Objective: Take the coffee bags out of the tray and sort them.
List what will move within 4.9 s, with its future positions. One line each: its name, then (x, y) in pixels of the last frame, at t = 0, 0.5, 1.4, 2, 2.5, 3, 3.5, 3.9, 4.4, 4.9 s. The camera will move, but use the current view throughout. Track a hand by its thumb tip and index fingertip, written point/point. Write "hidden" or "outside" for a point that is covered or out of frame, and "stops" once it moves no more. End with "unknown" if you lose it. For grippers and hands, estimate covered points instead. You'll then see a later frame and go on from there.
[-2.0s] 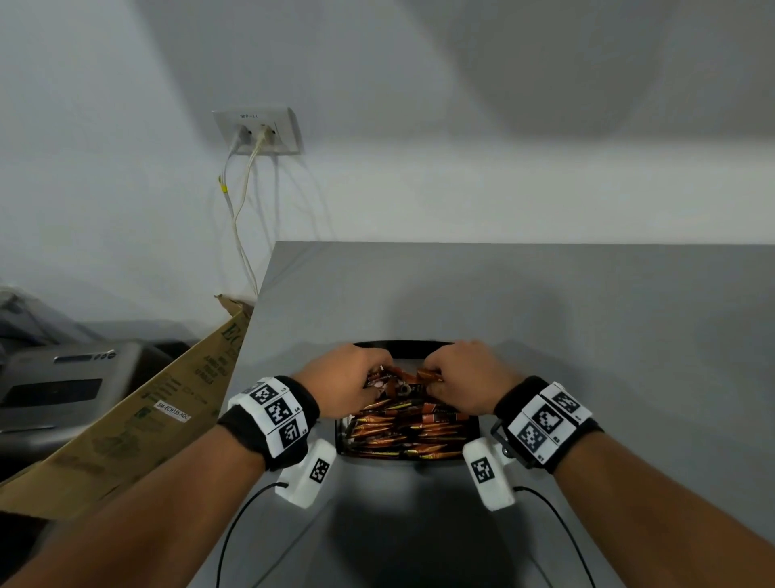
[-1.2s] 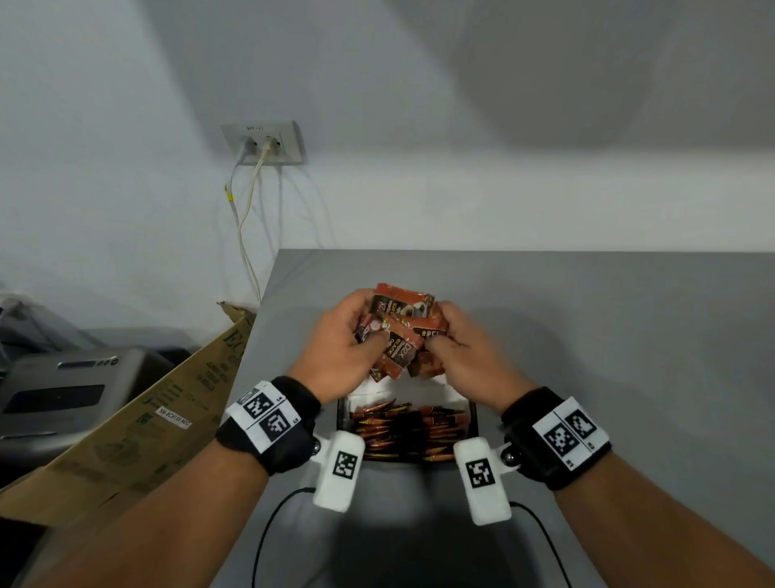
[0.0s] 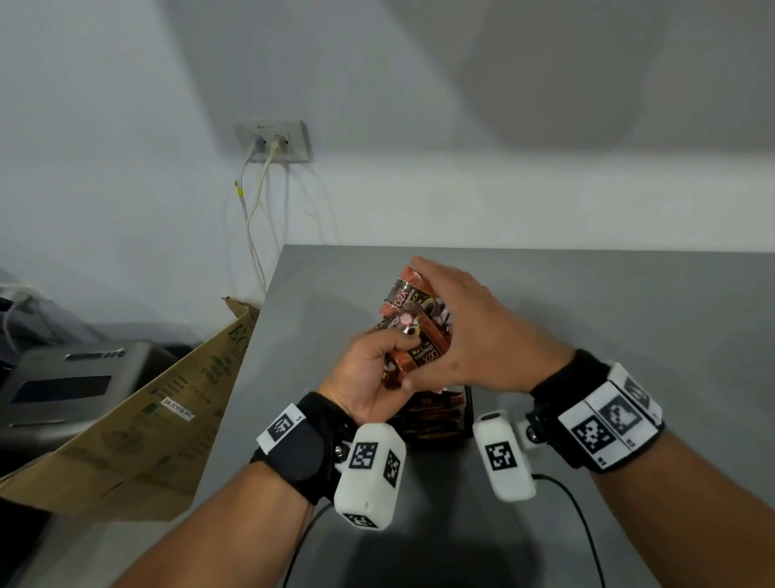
bunch of orange coffee bags: (414, 325) (408, 352) (401, 341) (395, 330) (390, 317) (387, 312) (386, 308) (394, 310) (393, 308) (390, 304)
left hand: (422, 343)/(441, 317) (387, 335)/(427, 318) (397, 320)/(425, 314) (409, 334)/(405, 288) (397, 324)/(391, 287) (396, 325)/(370, 278) (390, 319)/(366, 283) (391, 317)/(384, 286) (389, 319)/(390, 291) (390, 299)/(378, 280)
right hand: (404, 386)/(414, 256) (411, 404)/(392, 308) (392, 386)/(383, 314) (405, 336)/(399, 291) (438, 307)/(439, 280) (408, 321)/(402, 305) (435, 305)/(426, 289) (427, 307)/(416, 297) (442, 294)/(430, 274) (423, 315)/(413, 301)

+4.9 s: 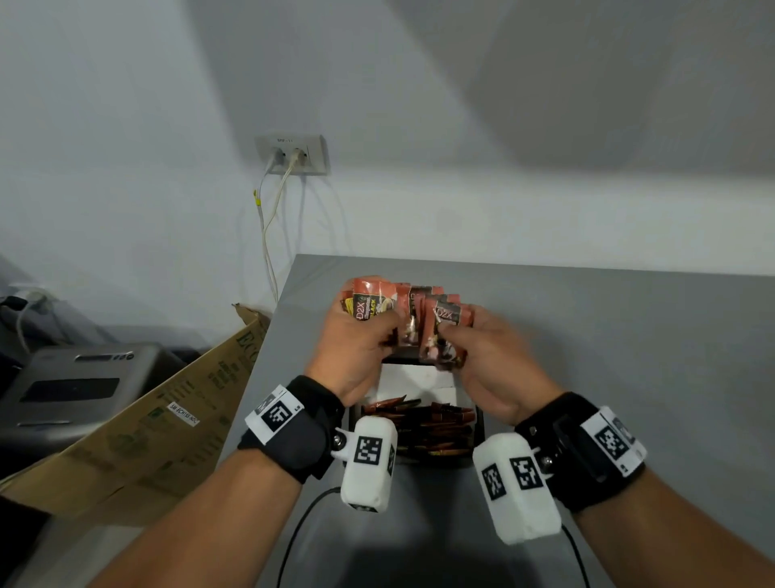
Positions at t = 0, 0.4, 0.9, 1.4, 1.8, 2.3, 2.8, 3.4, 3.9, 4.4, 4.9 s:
bunch of orange coffee bags: (406, 318) (410, 321) (416, 309) (402, 321) (422, 302) (407, 295) (409, 303) (417, 311) (391, 317) (412, 322) (404, 328)
left hand: (406, 313)/(394, 294) (404, 327)/(399, 300) (413, 326)/(406, 299) (395, 325)/(399, 293) (404, 298)/(400, 297) (394, 310)/(379, 279) (398, 301)/(397, 282) (406, 317)/(400, 289) (396, 303)/(390, 289) (400, 309)/(401, 291) (419, 314)/(440, 314)
right hand: (438, 330)/(428, 315) (442, 322)/(434, 306) (443, 304)/(435, 285) (457, 299)/(445, 280) (453, 292)/(446, 274) (458, 306)/(454, 281) (438, 305)/(429, 281) (443, 311)/(430, 289) (418, 350)/(405, 329) (427, 325)/(411, 309) (404, 320)/(388, 315)

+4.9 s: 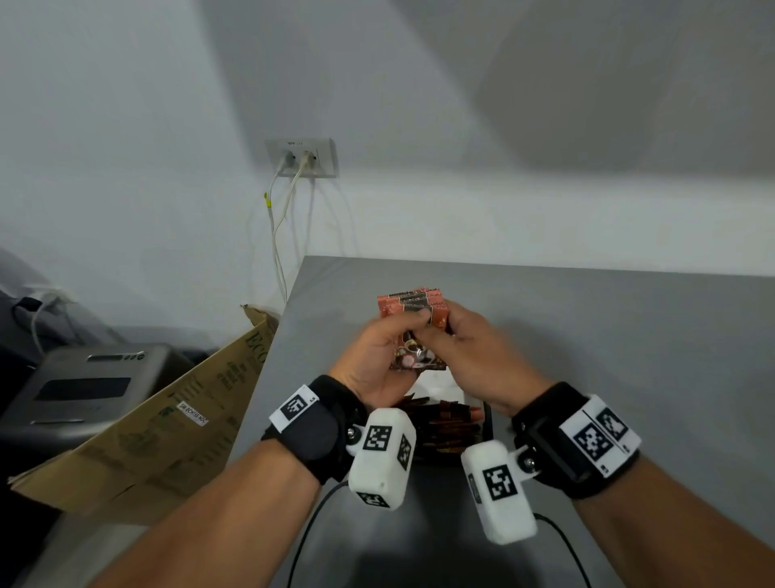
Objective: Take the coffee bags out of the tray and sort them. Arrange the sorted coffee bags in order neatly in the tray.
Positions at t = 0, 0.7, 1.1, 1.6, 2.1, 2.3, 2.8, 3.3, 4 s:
bunch of orange coffee bags: (413, 325) (403, 340) (395, 323) (355, 327) (363, 333) (365, 333) (375, 334) (343, 332) (347, 343)
left hand: (428, 311)/(448, 311) (416, 338)/(429, 323) (413, 331)/(406, 281) (371, 318)/(367, 301) (378, 326)/(379, 317) (374, 332)/(383, 320) (393, 342)/(389, 316) (366, 324)/(359, 316) (365, 337)/(364, 329)
right hand: (413, 317)/(398, 312) (402, 380)/(379, 310) (419, 305)/(413, 288) (467, 335)/(460, 338) (472, 345)/(469, 350) (474, 344)/(468, 351) (453, 321)/(449, 307) (426, 323)/(422, 327) (431, 335)/(430, 343)

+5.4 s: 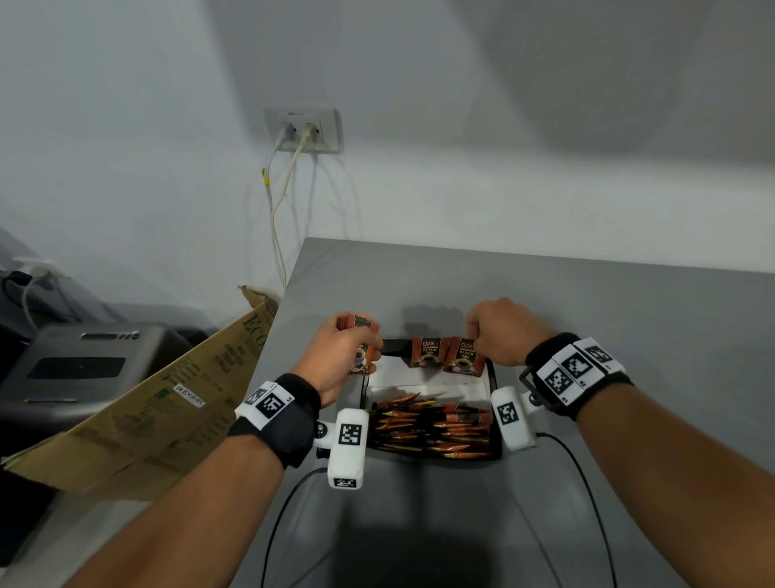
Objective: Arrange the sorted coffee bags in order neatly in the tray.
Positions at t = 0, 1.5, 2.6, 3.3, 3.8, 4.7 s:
bunch of orange coffee bags: (358, 342) (358, 343) (359, 344) (357, 344) (358, 345) (330, 338)
left hand: (377, 341)/(378, 327) (376, 344)/(375, 327) (378, 344)/(376, 327) (373, 343)/(373, 330) (373, 344)/(374, 330) (347, 336)/(346, 322)
right hand: (479, 338)/(472, 342) (436, 339)/(441, 347) (476, 337)/(469, 342) (436, 337)/(439, 342) (432, 336)/(432, 335) (396, 333)/(395, 340)

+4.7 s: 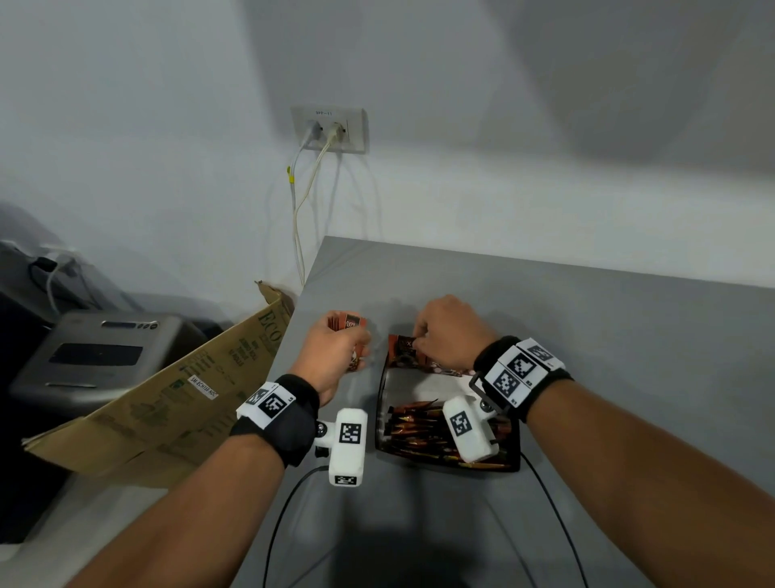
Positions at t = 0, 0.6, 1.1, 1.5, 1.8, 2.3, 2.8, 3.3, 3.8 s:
bunch of orange coffee bags: (350, 339) (356, 343) (385, 329) (386, 338) (388, 340) (389, 343) (393, 346) (421, 341) (382, 333)
orange coffee bag: hidden hidden (457, 326) (484, 363) (484, 363) (487, 366) (487, 368) (480, 373) (480, 373)
left hand: (367, 338)/(366, 323) (364, 346)/(378, 333) (414, 324)/(408, 310) (397, 341)/(404, 326) (401, 344)/(406, 329) (403, 345)/(406, 330) (400, 351)/(410, 332) (445, 354)/(443, 326) (401, 343)/(399, 340)
right hand: (416, 337)/(414, 344) (416, 337)/(417, 333) (476, 315)/(473, 317) (500, 353)/(497, 362) (496, 355)/(495, 364) (493, 347)/(495, 359) (491, 358)/(492, 355) (453, 329)/(446, 322) (465, 342)/(456, 347)

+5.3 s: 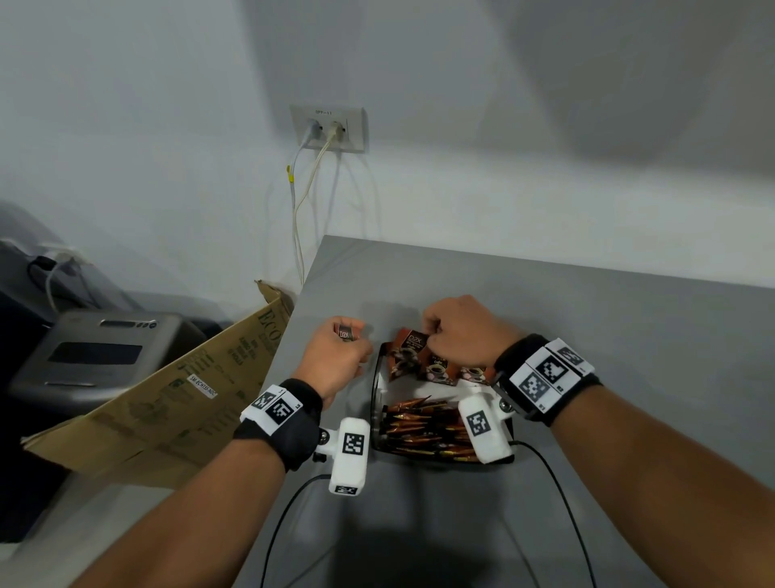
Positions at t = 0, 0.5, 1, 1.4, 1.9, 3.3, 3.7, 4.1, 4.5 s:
bunch of orange coffee bags: (346, 333) (361, 335) (372, 316) (375, 316) (351, 311) (394, 326) (388, 332) hidden hidden
orange coffee bag: hidden hidden hidden hidden hidden hidden hidden (420, 343) (448, 353)
left hand: (368, 345)/(367, 326) (385, 363)/(379, 334) (391, 336)/(391, 315) (393, 331)/(394, 315) (375, 319)/(372, 307) (416, 335)/(417, 318) (411, 343)/(412, 327) (427, 349)/(424, 334) (402, 344)/(404, 324)
right hand: (437, 336)/(429, 343) (444, 334)/(444, 342) (437, 347)/(436, 354) (429, 347)/(428, 356) (413, 338)/(414, 348) (496, 352)/(491, 353) (492, 355)/(490, 358) (487, 343)/(489, 336) (465, 336)/(457, 336)

